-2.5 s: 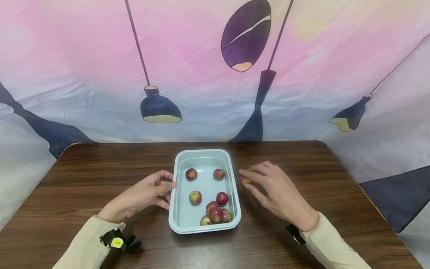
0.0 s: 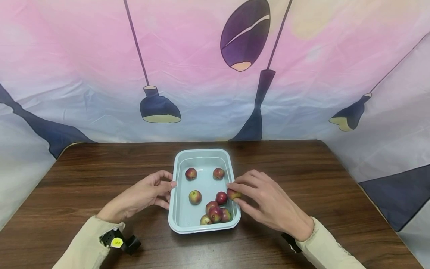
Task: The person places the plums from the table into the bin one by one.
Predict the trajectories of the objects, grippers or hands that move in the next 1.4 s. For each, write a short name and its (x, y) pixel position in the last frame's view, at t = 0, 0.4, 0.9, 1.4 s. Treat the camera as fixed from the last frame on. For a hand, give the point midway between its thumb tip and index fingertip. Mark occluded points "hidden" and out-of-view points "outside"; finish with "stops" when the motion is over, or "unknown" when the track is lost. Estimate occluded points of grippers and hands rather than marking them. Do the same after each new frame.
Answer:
red-yellow plum: (234, 194) (208, 195) stops
right hand: (225, 195) (226, 195) (228, 190) (235, 181)

